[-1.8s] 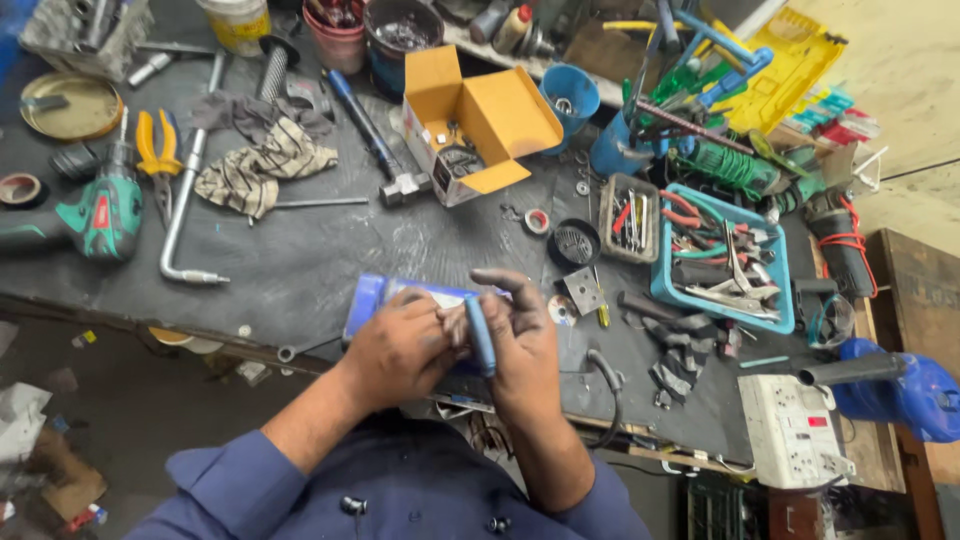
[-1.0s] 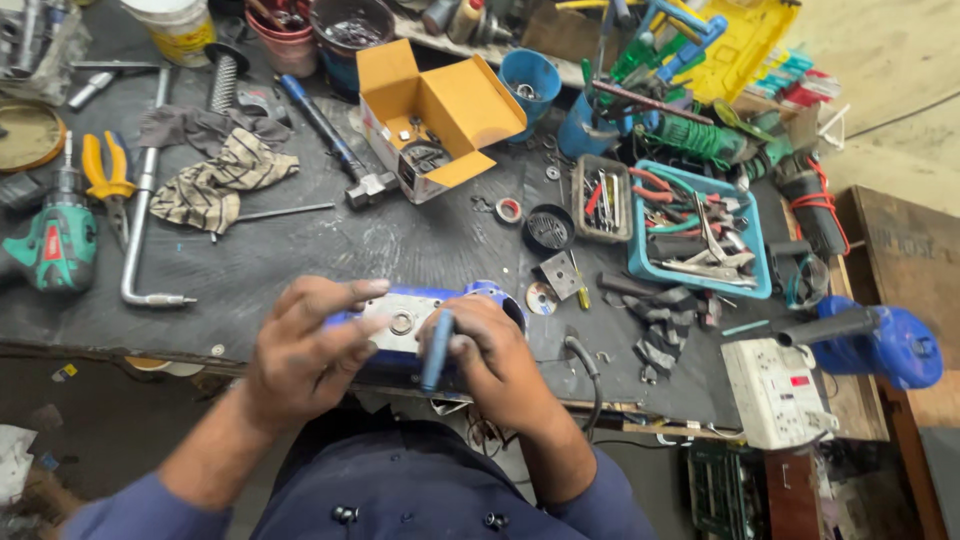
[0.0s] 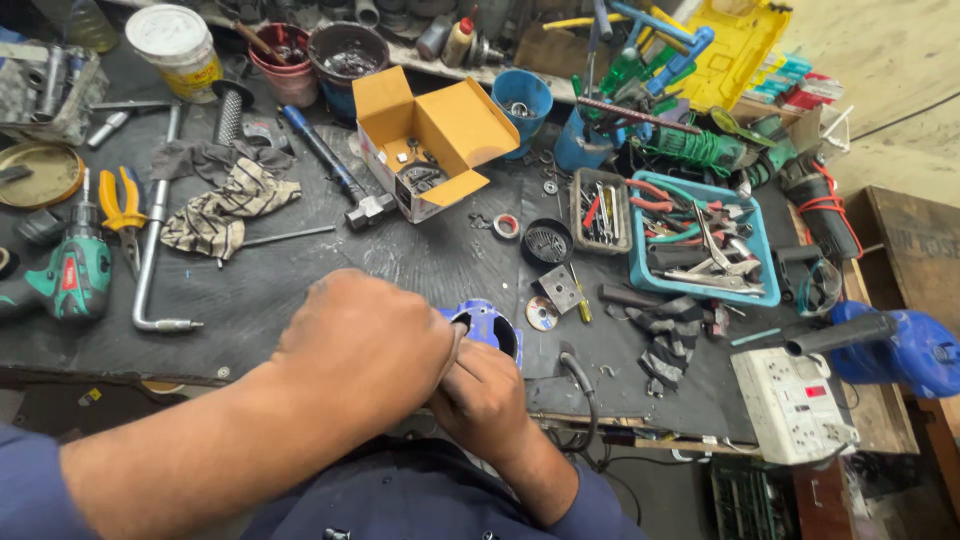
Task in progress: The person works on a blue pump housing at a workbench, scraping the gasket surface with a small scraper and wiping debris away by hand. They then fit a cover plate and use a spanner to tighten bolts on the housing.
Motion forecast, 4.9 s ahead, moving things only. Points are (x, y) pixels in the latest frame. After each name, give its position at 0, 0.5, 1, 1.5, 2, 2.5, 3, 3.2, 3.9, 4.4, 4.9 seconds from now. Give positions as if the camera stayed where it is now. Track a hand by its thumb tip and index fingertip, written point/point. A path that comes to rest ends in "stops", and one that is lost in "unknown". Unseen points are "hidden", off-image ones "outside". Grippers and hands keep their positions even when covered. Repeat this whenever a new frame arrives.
blue T-handle wrench: (449, 338) (446, 340) (443, 342) (431, 372) (443, 345) (432, 359) (429, 358) (450, 347) (457, 333) (462, 352) (468, 356)
blue pump housing with metal plate: (458, 330) (475, 322) (441, 324) (399, 334) (414, 331) (409, 340) (397, 342) (397, 342) (403, 346) (401, 338) (407, 338)
left hand: (412, 365)/(398, 358) (392, 391)/(403, 357) (453, 373)/(455, 316) (442, 409)/(469, 330) (437, 369)/(447, 324) (432, 371)/(446, 318) (444, 393)/(449, 294) (437, 367)/(449, 304) (444, 366)/(431, 329) (449, 365)/(439, 349) (425, 387)/(412, 348)
right hand: (424, 375)/(432, 366) (434, 370)/(434, 359) (447, 367)/(445, 357) (439, 378)/(442, 363) (468, 361)/(485, 335) (416, 389)/(438, 335) (438, 394)/(435, 330) (445, 369)/(439, 329) (444, 366)/(442, 339) (446, 371)/(445, 350) (446, 365)/(427, 351)

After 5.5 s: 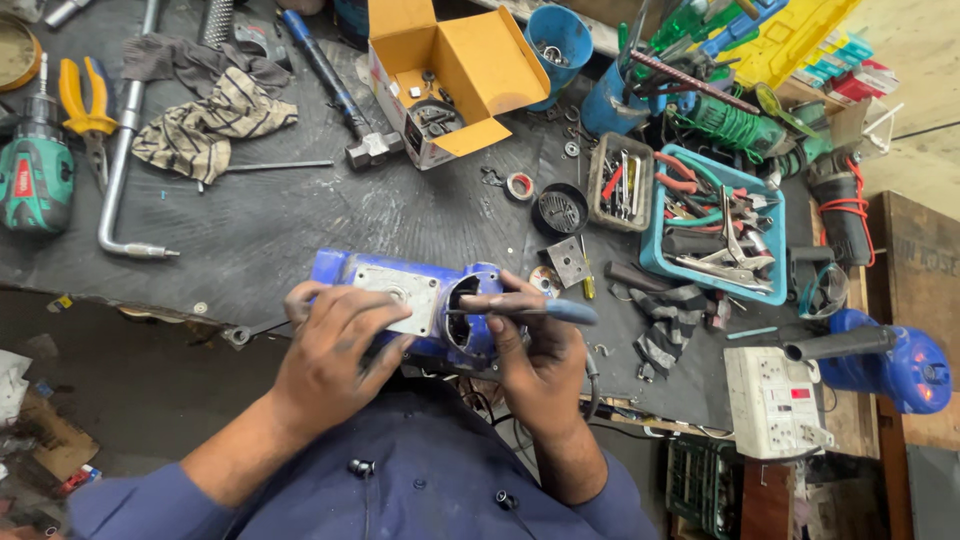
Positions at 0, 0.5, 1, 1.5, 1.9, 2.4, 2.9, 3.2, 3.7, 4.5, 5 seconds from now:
blue T-handle wrench: (549, 309) (516, 310) (459, 256) (446, 253) (471, 283) (465, 289) (458, 298) (452, 303) (450, 284) (447, 256) (446, 257)
blue pump housing with metal plate: (410, 306) (406, 306) (411, 310) (411, 313) (422, 327) (413, 321) (404, 316) (403, 316) (409, 310) (453, 309) (409, 310)
left hand: (403, 341)/(402, 316) (408, 328)/(414, 299) (432, 286)/(433, 259) (429, 295)/(434, 262) (428, 302)/(437, 275) (495, 364)/(515, 326) (498, 378)/(455, 376) (530, 333)/(429, 336) (489, 212)/(456, 283) (470, 247)/(418, 263) (453, 270)/(444, 223)
right hand: (488, 318)/(488, 310) (462, 311)/(461, 295) (445, 276)/(451, 258) (444, 287)/(452, 266) (446, 291)/(460, 274) (458, 309)/(478, 277) (443, 370)/(470, 303) (438, 359)/(464, 296) (443, 338)/(470, 285) (444, 332)/(501, 252) (435, 298)/(469, 240)

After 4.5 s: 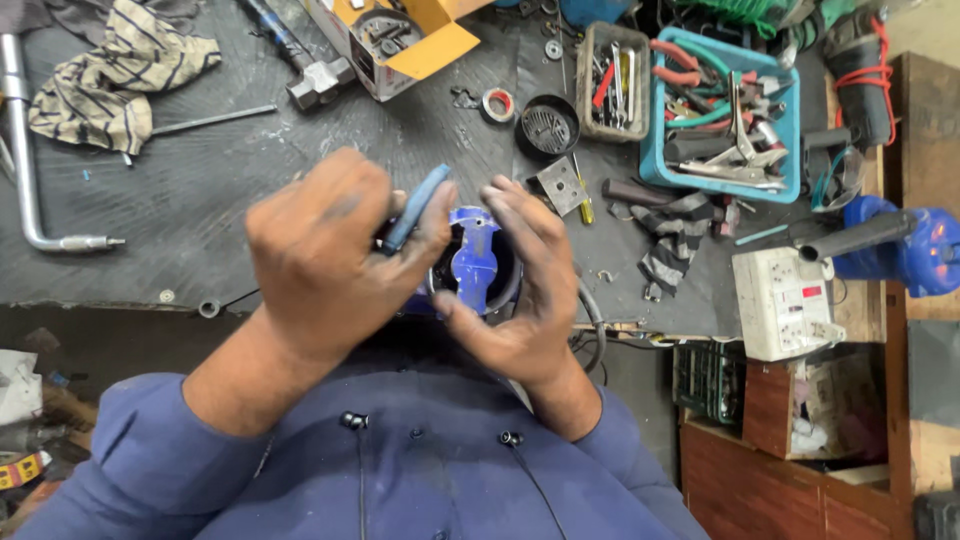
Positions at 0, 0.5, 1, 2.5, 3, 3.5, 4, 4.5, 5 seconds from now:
blue T-handle wrench: (415, 208) (415, 210) (425, 241) (410, 222) (428, 212) (435, 204) (404, 210) (421, 210) (408, 213)
blue pump housing with metal plate: (435, 264) (385, 273) stops
left hand: (441, 194)/(381, 222) (425, 226)/(405, 167) (438, 275)/(435, 156) (411, 244)/(420, 184) (403, 210)/(397, 210) (415, 214)/(416, 183) (445, 244)/(433, 124) (377, 239)/(393, 173) (416, 248)/(402, 159)
right hand: (428, 294)/(480, 194) (410, 259)/(440, 185) (404, 292)/(420, 186) (421, 248)/(434, 208) (446, 218)/(459, 185) (435, 227)/(440, 188) (386, 277)/(411, 233) (430, 241)/(475, 220) (414, 275)/(433, 204)

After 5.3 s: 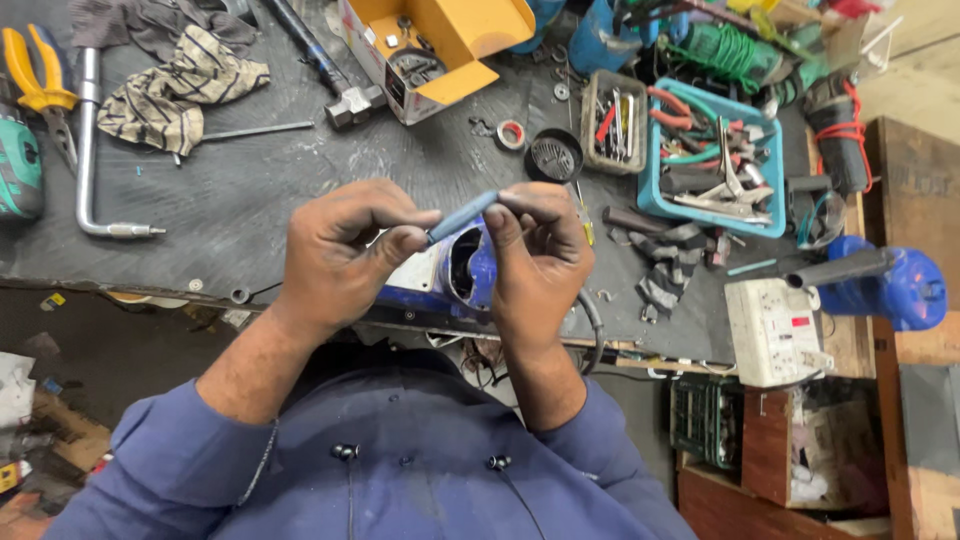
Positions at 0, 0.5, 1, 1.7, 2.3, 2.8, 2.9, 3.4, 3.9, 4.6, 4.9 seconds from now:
blue T-handle wrench: (461, 218) (462, 213) (459, 216) (458, 231) (465, 229) (463, 211) (461, 203) (451, 236) (451, 192) (435, 174) (456, 201)
left hand: (429, 223)/(425, 212) (434, 226)/(434, 204) (422, 213)/(433, 205) (447, 264)/(442, 202) (444, 254)/(456, 209) (439, 237)/(451, 186) (449, 245)/(452, 180) (421, 230)/(430, 197) (427, 222)/(469, 175) (425, 187)/(423, 141) (440, 230)/(451, 179)
right hand: (482, 215)/(497, 196) (466, 221)/(488, 207) (471, 219)/(496, 205) (476, 243)/(473, 184) (489, 218)/(493, 200) (470, 222)/(494, 194) (471, 220)/(489, 187) (491, 225)/(503, 227) (468, 198)/(476, 191) (436, 223)/(465, 179) (460, 243)/(472, 177)

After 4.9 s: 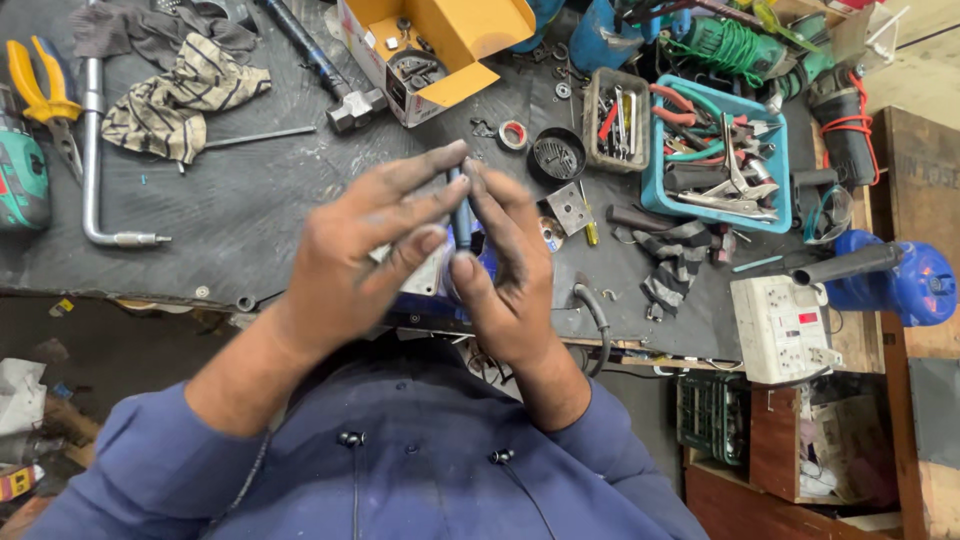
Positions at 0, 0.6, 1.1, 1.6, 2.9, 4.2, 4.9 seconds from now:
blue T-handle wrench: (459, 207) (461, 214) (458, 227) (429, 252) (401, 217) (536, 201) (331, 236)
left hand: (444, 236)/(454, 185) (451, 243)/(446, 194) (442, 239)/(438, 207) (432, 230)/(441, 193) (423, 255)/(432, 237) unknown
right hand: (463, 248)/(474, 182) (476, 226)/(494, 189) (481, 223)/(495, 193) (452, 249)/(464, 212) (433, 264)/(434, 216) (499, 209)/(509, 188) (452, 224)/(452, 202)

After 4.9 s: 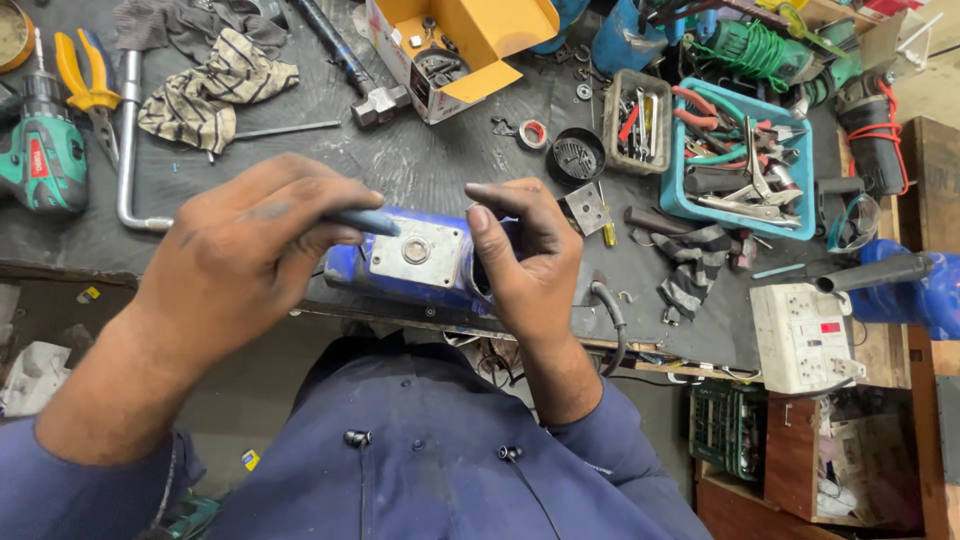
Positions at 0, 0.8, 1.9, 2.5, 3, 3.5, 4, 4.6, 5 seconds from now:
blue T-handle wrench: (357, 220) (393, 238) (331, 236) (326, 253) (383, 228) (369, 224) (379, 244) (366, 253) hidden
blue pump housing with metal plate: (423, 258) (425, 258) (426, 251) (428, 253) (438, 247) (441, 250) (440, 253) stops
left hand: (346, 232)/(364, 194) (395, 273)/(379, 212) (388, 246)/(322, 224) (316, 226)/(357, 228) (365, 256)/(341, 243) (360, 254)/(348, 179) (397, 250)/(351, 257) (392, 243)/(338, 250) (375, 261)/(374, 217)
right hand: (473, 215)/(475, 193) (466, 301)/(482, 223) (462, 274)/(475, 218) (421, 309)/(432, 289) (387, 298)/(396, 224) (396, 297)/(394, 225) (396, 319)/(409, 211) (422, 263)/(425, 228) (393, 294)/(398, 265)

